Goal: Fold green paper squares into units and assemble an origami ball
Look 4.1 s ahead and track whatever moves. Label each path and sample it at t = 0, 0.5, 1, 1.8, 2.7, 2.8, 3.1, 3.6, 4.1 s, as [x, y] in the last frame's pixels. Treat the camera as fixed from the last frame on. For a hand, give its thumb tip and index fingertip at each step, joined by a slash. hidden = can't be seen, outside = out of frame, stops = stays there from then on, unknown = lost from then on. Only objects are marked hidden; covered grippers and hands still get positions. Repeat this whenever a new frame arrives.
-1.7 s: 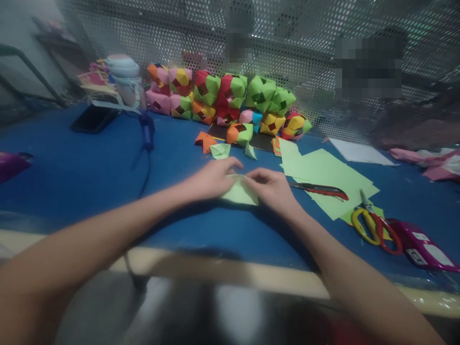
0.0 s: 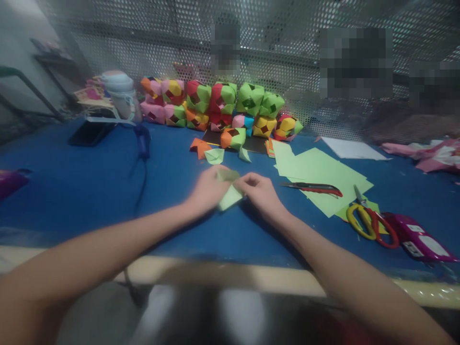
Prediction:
light green folded paper unit: [230, 192] [231, 187] [229, 188] [237, 185] [238, 188] [236, 189] [236, 187] [236, 189] [236, 191]
right hand: [234, 182]/[239, 188] [234, 183]/[240, 187] [234, 184]/[236, 186] [246, 177]/[242, 179] [244, 177]/[246, 177] [245, 179]/[244, 181] [247, 182]/[242, 182] [238, 180]/[236, 181] [237, 177]/[238, 184]

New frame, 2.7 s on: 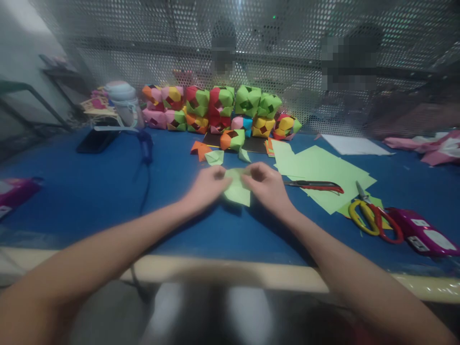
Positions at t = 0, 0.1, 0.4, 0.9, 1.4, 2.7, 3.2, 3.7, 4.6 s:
light green folded paper unit: [238, 188] [237, 189] [236, 188] [236, 189] [237, 191] [237, 185] [237, 183] [233, 180] [230, 182]
right hand: [243, 177]/[245, 177] [245, 179]/[244, 181] [247, 182]/[241, 182] [238, 180]/[236, 181] [237, 178]/[238, 184] [244, 177]/[242, 183] [249, 170]/[246, 177] [243, 179]/[249, 181] [237, 178]/[237, 179]

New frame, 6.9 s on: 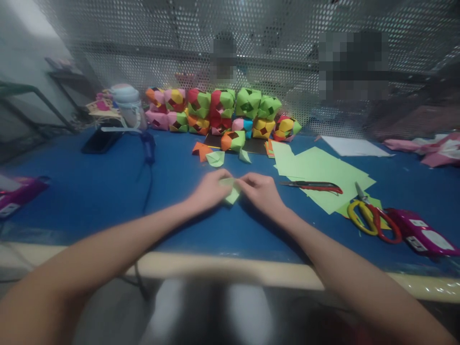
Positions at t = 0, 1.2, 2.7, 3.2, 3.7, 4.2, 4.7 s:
light green folded paper unit: [231, 192] [233, 188] [242, 174] [241, 172] [238, 175] [237, 175] [236, 179]
light green folded paper unit: [216, 158] [216, 158] [220, 158] [236, 171] [234, 169] hidden hidden
left hand: [228, 188]/[232, 186] [236, 180]/[235, 183] [213, 157]/[215, 159] [238, 175]/[231, 172] [239, 176]/[241, 169] [236, 177]/[235, 163] [237, 176]/[238, 168]
right hand: [238, 179]/[240, 189] [238, 179]/[240, 184] [250, 174]/[251, 172] [249, 171]/[251, 170] [245, 173]/[247, 172] [246, 166]/[247, 171] [246, 168]/[245, 176]

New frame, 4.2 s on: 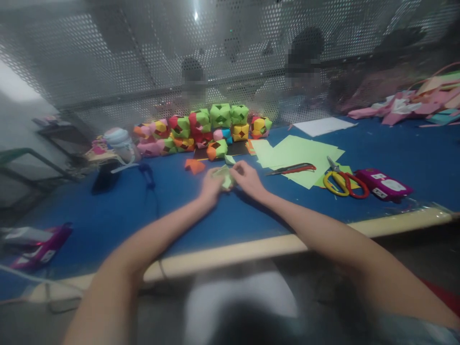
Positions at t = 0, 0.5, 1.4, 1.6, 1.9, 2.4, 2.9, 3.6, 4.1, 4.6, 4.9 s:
left hand: [227, 180]/[223, 169] [227, 180]/[226, 172] [229, 182]/[229, 177] [229, 180]/[226, 179] [228, 180]/[226, 178] [230, 182]/[228, 181] [231, 183]/[226, 182] [229, 180]/[227, 176] [226, 179]/[223, 176] [226, 180]/[222, 179] [229, 179]/[227, 176]
right hand: [231, 170]/[233, 173] [232, 171]/[233, 178] [235, 176]/[234, 176] [231, 175]/[232, 177] [231, 178]/[231, 179] [232, 178]/[231, 179] [232, 171]/[232, 179] stops

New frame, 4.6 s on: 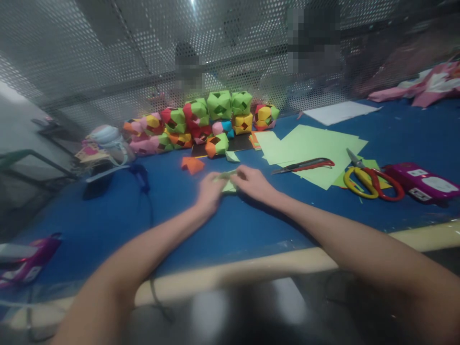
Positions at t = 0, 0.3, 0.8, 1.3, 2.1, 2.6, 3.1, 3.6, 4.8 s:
left hand: [227, 181]/[223, 179] [231, 179]/[229, 176] [230, 176]/[232, 177] [224, 174]/[223, 176] [233, 180]/[228, 178] [234, 177]/[232, 176] [228, 176]/[224, 176] [232, 178]/[229, 177] [235, 179]/[234, 177]

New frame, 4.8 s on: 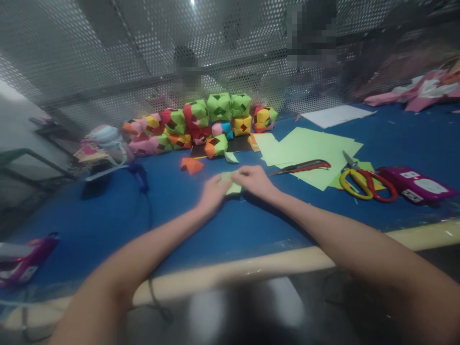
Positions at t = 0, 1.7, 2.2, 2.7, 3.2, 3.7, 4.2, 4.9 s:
light green folded paper unit: [231, 184] [231, 172] [182, 221] [158, 205] [159, 196] [169, 202] [169, 204] [173, 203]
blue hot glue gun: [139, 175] [139, 175] [146, 181] [163, 181] [185, 181] [184, 199] [183, 200] [188, 197]
left hand: [234, 180]/[233, 177] [223, 179]/[219, 183] [180, 217]/[173, 227] [157, 202]/[156, 207] [161, 198]/[160, 197] [172, 202]/[172, 201] [173, 203]/[171, 204] [173, 204]/[173, 206]
right hand: [234, 177]/[237, 184] [232, 166]/[236, 176] [143, 186]/[150, 181] unknown

